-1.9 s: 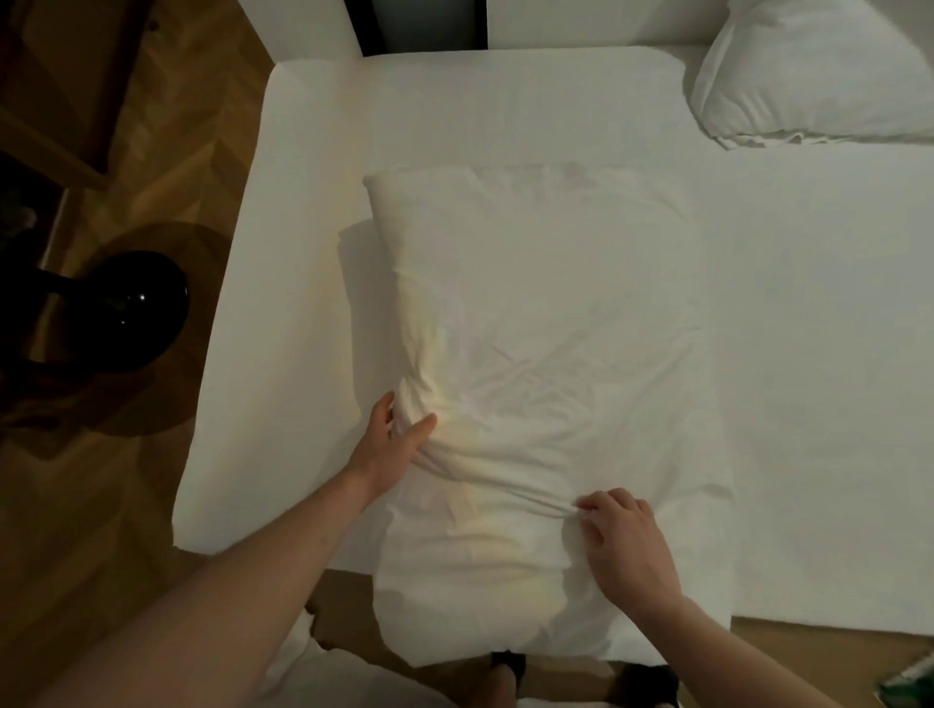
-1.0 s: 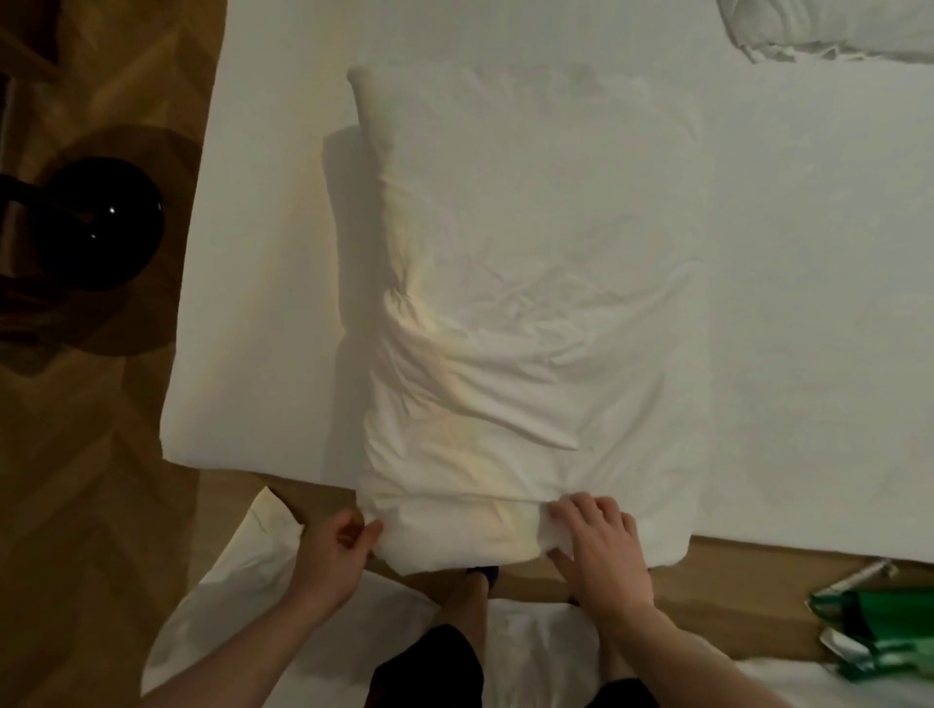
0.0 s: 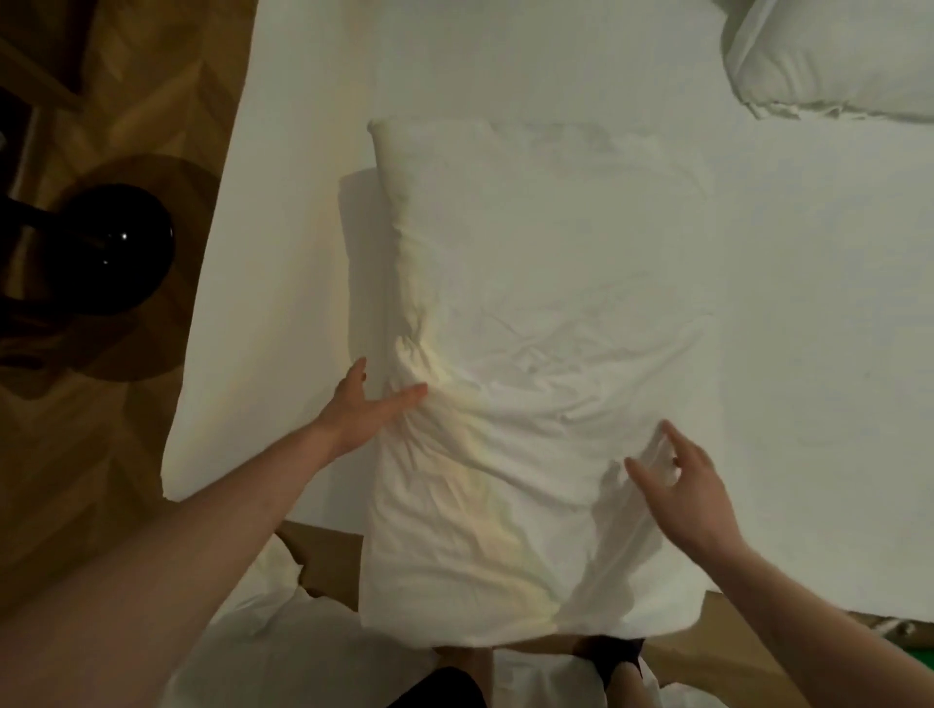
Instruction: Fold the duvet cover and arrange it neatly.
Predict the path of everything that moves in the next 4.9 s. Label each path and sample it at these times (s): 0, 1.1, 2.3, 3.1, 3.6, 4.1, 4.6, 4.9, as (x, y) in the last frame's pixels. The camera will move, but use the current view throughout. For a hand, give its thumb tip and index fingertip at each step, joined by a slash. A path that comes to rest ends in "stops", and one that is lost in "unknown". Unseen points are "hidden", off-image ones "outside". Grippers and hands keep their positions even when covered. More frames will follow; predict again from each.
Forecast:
folded white duvet cover: (543, 372) (562, 391) outside outside outside outside outside outside
left hand: (426, 386)/(365, 358) (460, 364)/(437, 357) outside outside outside outside outside outside
right hand: (628, 461)/(665, 426) (691, 418)/(698, 416) outside outside outside outside outside outside

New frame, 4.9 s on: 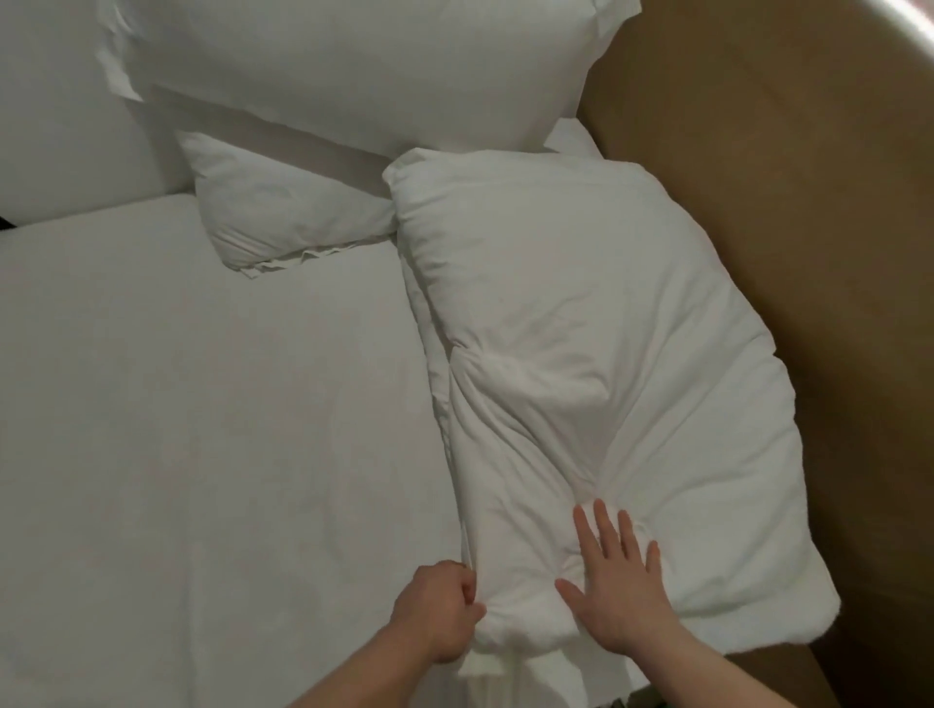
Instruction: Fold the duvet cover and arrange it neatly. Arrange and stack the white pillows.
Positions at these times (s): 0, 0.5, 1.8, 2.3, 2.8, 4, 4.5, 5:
folded white duvet cover: (606, 387) (614, 394) (590, 318) stops
white pillow with small dark tag: (365, 58) (365, 58) (365, 58) (365, 58) (365, 58) (285, 121) (214, 289) (91, 459)
left hand: (478, 604)/(460, 612) (449, 425)/(445, 420) (358, 410)/(310, 355) (304, 376)/(259, 334) (266, 388)/(196, 362) (219, 377)/(184, 352) (187, 416)/(183, 396) (133, 646)/(130, 650)
right hand: (556, 572)/(583, 503) (495, 435)/(531, 374) (453, 405)/(497, 364) (344, 357)/(347, 290) (273, 266)/(262, 186) (303, 277)/(333, 254) (253, 419)/(236, 374) (214, 492)/(198, 437)

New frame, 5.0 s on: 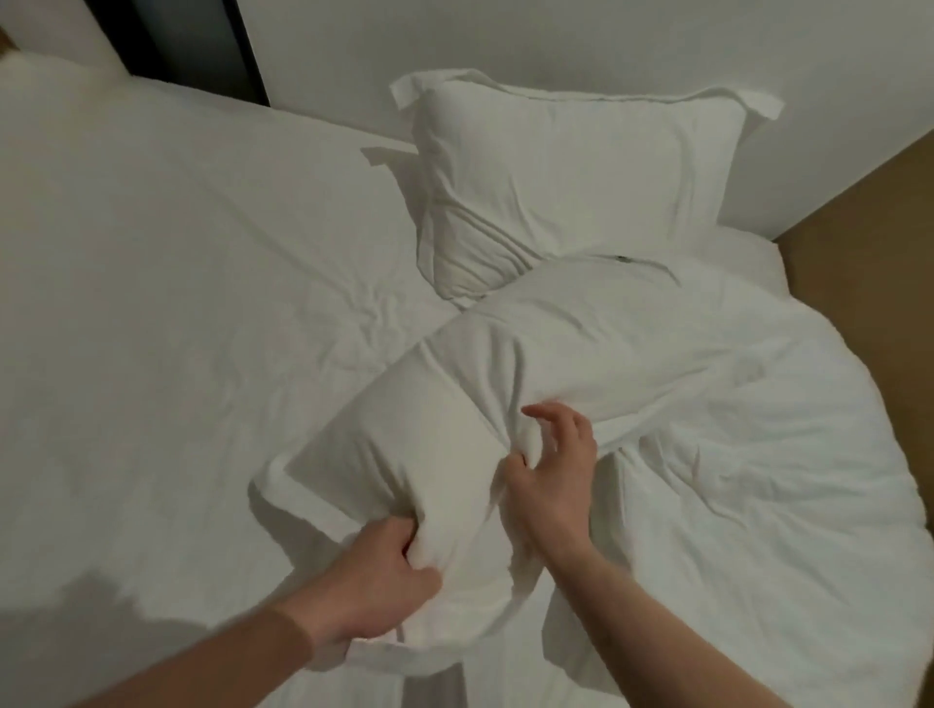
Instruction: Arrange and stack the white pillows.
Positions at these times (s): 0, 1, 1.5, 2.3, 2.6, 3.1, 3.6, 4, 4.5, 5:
white pillow with small dark tag: (504, 409) (513, 548) outside (926, 523) outside outside outside stops
white pillow with flanged edge: (576, 182) (576, 182) (576, 182) (576, 182) (576, 182) (576, 182) (576, 182) (576, 182) (576, 182) (532, 202)
left hand: (436, 572)/(428, 573) (455, 498)/(431, 469) (814, 424)/(804, 382) (834, 539)/(774, 507) (869, 539)/(821, 485) (814, 526)/(785, 491) (460, 398)/(439, 352) (385, 394)/(323, 334) (387, 395)/(314, 344) (384, 397)/(311, 345)
right hand: (518, 466)/(526, 413) (606, 561)/(605, 523) outside outside outside (855, 489)/(901, 460) (611, 426)/(628, 379) (464, 395)/(487, 364) (435, 303)/(471, 295) (459, 258)/(469, 260)

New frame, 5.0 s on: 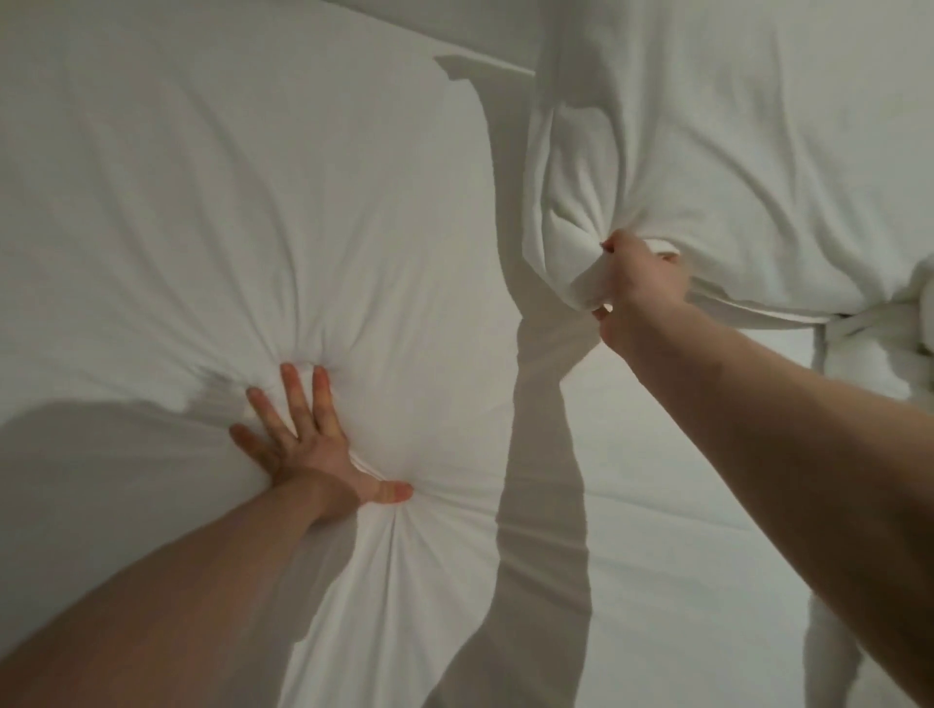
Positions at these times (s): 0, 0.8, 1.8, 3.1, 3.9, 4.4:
white pillow with flanged edge: (759, 146) (850, 167) hidden hidden hidden hidden
left hand: (422, 487)/(309, 372) outside/(115, 280) unknown

